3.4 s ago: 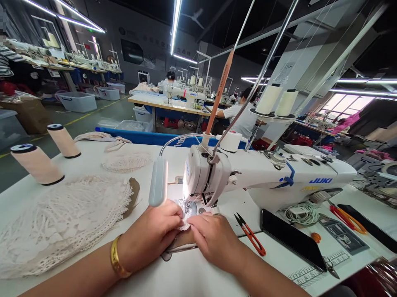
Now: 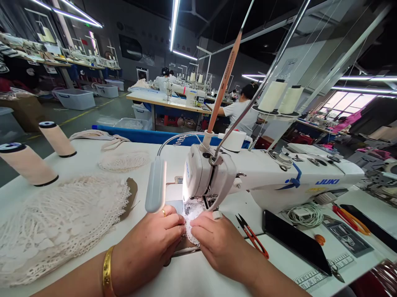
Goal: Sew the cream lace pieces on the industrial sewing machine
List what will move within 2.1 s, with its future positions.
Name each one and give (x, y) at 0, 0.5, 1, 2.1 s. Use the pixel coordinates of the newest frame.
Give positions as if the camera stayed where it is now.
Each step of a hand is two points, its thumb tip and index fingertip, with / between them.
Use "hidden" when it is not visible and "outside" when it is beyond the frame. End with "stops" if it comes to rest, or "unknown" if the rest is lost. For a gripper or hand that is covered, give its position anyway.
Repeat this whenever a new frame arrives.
cream lace piece: (193, 221) (193, 220) (193, 215) (186, 209)
left hand: (182, 229)/(188, 243) (180, 229)/(191, 236) (179, 228)/(188, 234) (179, 199)/(179, 202)
right hand: (202, 234)/(195, 242) (202, 233)/(197, 242) (203, 231)/(192, 232) (204, 221)/(189, 210)

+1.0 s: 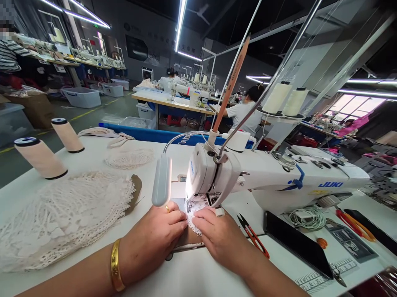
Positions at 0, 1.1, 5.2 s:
cream lace piece: (195, 213) (188, 206) hidden
left hand: (181, 224)/(190, 231) (182, 197)/(181, 199) unknown
right hand: (205, 229)/(194, 229) (205, 219)/(191, 208) (200, 226)/(188, 223)

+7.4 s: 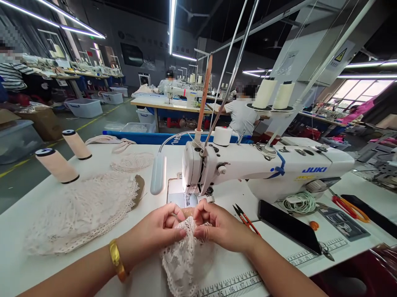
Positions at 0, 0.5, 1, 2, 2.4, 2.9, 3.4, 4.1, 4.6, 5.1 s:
cream lace piece: (186, 254) (189, 244) (189, 247) (190, 247) (191, 240) (192, 235) (192, 230) (190, 224) (190, 209) (190, 209)
right hand: (190, 234)/(197, 223) (189, 228)/(190, 219) (190, 226)/(189, 218) (193, 209)/(192, 215) (195, 209)/(191, 209) (198, 211)/(190, 211) (199, 209)/(190, 208) (188, 249)/(191, 225) (197, 204)/(195, 209) (197, 201)/(198, 208)

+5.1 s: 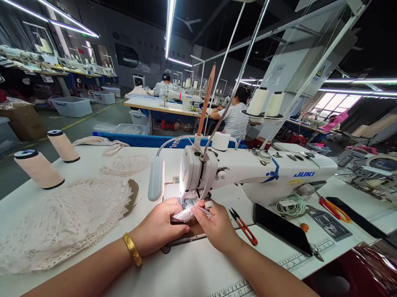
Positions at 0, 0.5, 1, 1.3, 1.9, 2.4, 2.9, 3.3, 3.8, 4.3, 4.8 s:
cream lace piece: (186, 214) (187, 218) (186, 213) (186, 209) (186, 204) (183, 209) (183, 205) (181, 201) (177, 200) (179, 201) (181, 229)
left hand: (187, 226)/(184, 227) (185, 234)/(186, 249) (183, 225)/(186, 239) (184, 217)/(183, 230) (186, 213)/(182, 227) (175, 226)/(183, 236) (176, 221)/(185, 227) (175, 215)/(181, 222) (175, 212)/(181, 217) unknown
right hand: (195, 206)/(196, 213) (188, 235)/(197, 240) (190, 224)/(196, 231) (193, 215)/(197, 224) (196, 217)/(187, 220) (197, 229)/(188, 233) (200, 224)/(187, 226) (201, 220)/(189, 217) (198, 217)/(187, 214) (199, 217)/(187, 212) (201, 218)/(194, 226)

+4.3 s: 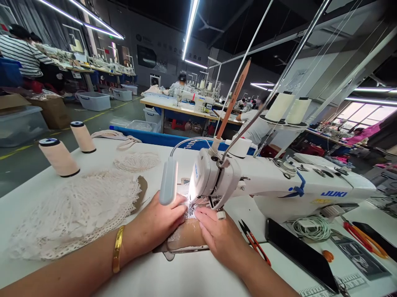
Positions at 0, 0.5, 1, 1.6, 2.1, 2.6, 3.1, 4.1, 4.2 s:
cream lace piece: (187, 204) (187, 234) (194, 240) (191, 234) (192, 225) (191, 215) (188, 207) (181, 209) (170, 230)
right hand: (207, 224)/(194, 216) (209, 226)/(201, 233) (209, 233)/(200, 241) (211, 231)/(197, 232) (210, 231)/(195, 228) (205, 237)/(194, 242) (210, 229)/(193, 225) (198, 234)/(182, 225) (193, 240)/(175, 227)

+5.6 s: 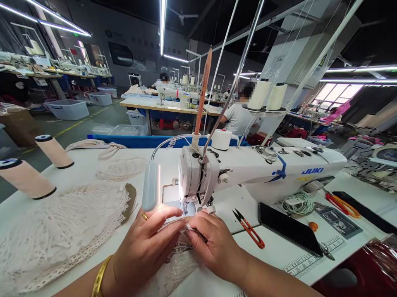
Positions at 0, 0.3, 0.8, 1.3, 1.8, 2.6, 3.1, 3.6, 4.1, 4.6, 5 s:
cream lace piece: (180, 258) (180, 258) (192, 272) (203, 261) (192, 252) (194, 236) (196, 232) (194, 226) (193, 218) stops
left hand: (170, 227)/(184, 223) (173, 225)/(183, 229) (182, 244)/(191, 256) (183, 228)/(179, 235) (182, 226)/(181, 242) (182, 223)/(183, 231) (183, 223)/(183, 233) (178, 223)/(188, 227) (184, 217)/(185, 224) (178, 229)/(187, 241) (179, 223)/(188, 229)
right hand: (190, 229)/(193, 239) (189, 232)/(189, 234) (202, 254)/(200, 257) (193, 223)/(194, 227) (195, 229)/(190, 232) (198, 220)/(188, 221) (200, 217)/(189, 218) (187, 240)/(192, 236) (194, 216)/(194, 224) (191, 241)/(194, 243) (192, 233)/(190, 233)

